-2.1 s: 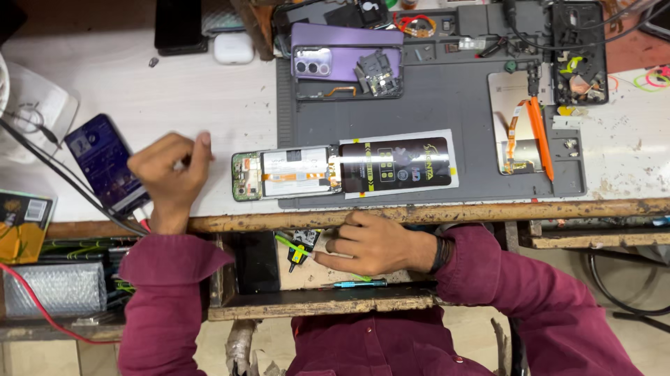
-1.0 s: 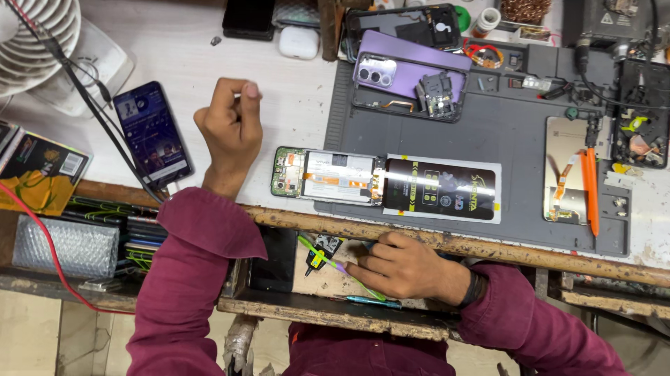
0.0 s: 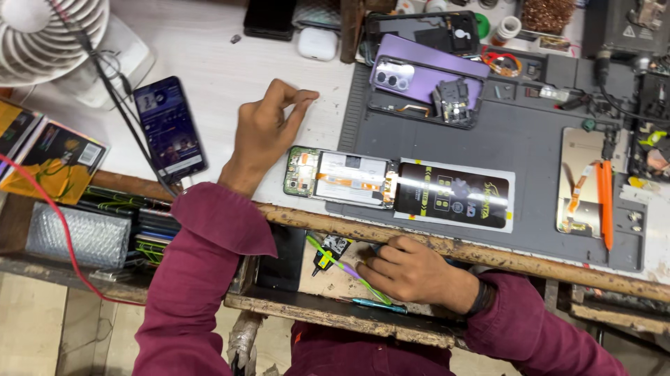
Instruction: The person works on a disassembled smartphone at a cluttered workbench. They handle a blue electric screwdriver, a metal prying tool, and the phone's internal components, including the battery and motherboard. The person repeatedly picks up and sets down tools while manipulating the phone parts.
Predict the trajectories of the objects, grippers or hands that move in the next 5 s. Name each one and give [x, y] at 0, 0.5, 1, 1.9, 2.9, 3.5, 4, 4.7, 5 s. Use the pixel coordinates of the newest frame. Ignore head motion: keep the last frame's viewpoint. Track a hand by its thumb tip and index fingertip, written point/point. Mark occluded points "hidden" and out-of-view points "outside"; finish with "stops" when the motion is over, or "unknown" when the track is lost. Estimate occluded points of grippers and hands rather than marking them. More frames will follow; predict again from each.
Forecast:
black phone housing frame with purple back: [425, 93] [425, 93] [425, 93] [425, 93] [423, 75] [422, 69] [418, 86] stops
small black motherboard cover plate: [451, 100] [451, 100] [451, 100] [451, 100] [462, 81] [457, 79] stops
left hand: [307, 100]/[295, 101] [304, 95]/[291, 114] [301, 99]/[284, 118] [322, 113]/[301, 130] [323, 114]/[299, 133] [318, 118]/[293, 137] [315, 112]/[298, 124] [293, 110]/[289, 116] [298, 116]/[287, 125]
right hand: [374, 273]/[361, 266] [372, 273]/[361, 263] [372, 268]/[361, 259] [477, 114]/[479, 104] [446, 111]/[470, 49] [454, 104]/[478, 54] [497, 77]/[505, 80] [517, 114]/[512, 111] [503, 114]/[498, 103]

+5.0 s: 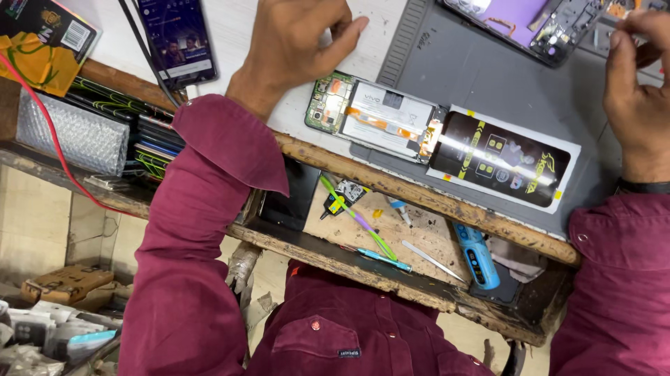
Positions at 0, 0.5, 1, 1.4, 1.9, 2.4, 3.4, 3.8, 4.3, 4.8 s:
left hand: [355, 19]/[338, 29] [369, 25]/[343, 38] [374, 24]/[354, 34] [356, 36]/[339, 40] [353, 38]/[338, 43] [353, 28]/[336, 36] [363, 23]/[344, 33] [369, 22]/[350, 31] [362, 21]/[343, 30] [361, 24]/[343, 33]
right hand: [622, 57]/[623, 40] [627, 30]/[634, 24] [621, 14]/[639, 9] [628, 21]/[648, 19] outside outside outside outside outside [614, 12]/outside

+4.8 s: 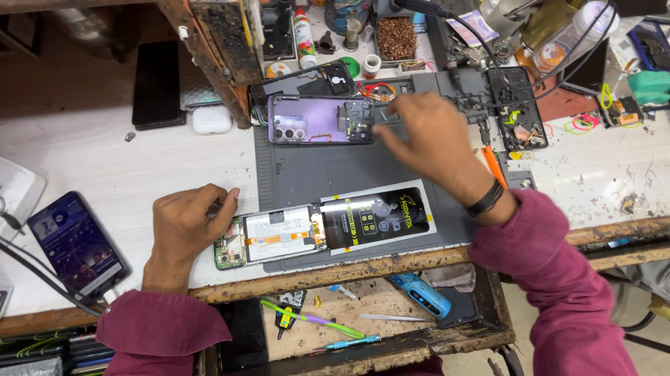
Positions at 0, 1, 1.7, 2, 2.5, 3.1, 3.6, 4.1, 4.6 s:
right hand: [376, 130]/[393, 116] [384, 137]/[391, 132] [371, 158]/[373, 152] [370, 158]/[372, 152] [371, 160]/[372, 153] stops

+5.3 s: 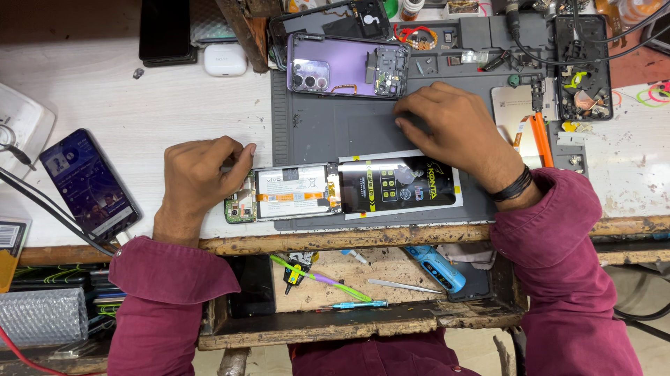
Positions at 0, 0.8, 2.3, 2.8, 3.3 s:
right hand: [402, 123]/[401, 113] [403, 126]/[399, 112] [423, 132]/[420, 110] stops

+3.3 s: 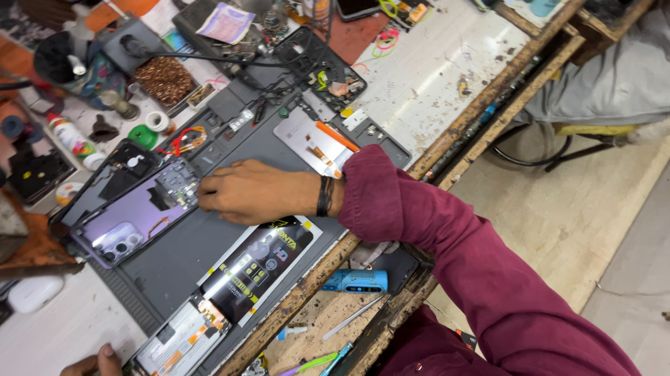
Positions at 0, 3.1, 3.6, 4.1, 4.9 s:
right hand: [227, 222]/[209, 208] [200, 178]/[198, 174] [215, 198]/[214, 192] [215, 198]/[211, 190] [200, 214]/[196, 205]

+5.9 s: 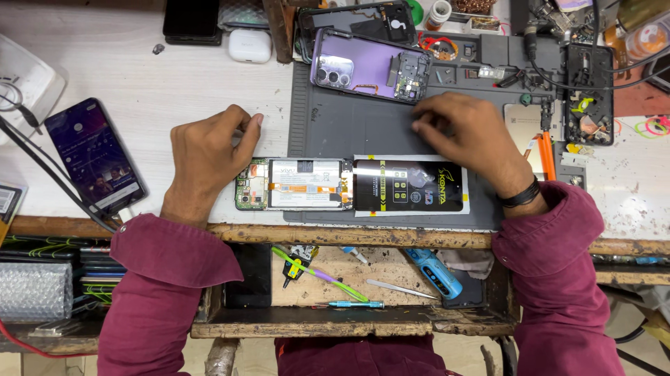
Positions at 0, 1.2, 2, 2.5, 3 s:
right hand: [418, 127]/[416, 113] [458, 67]/[468, 62] [471, 55]/[482, 49] [468, 54]/[480, 50] [474, 57]/[476, 54]

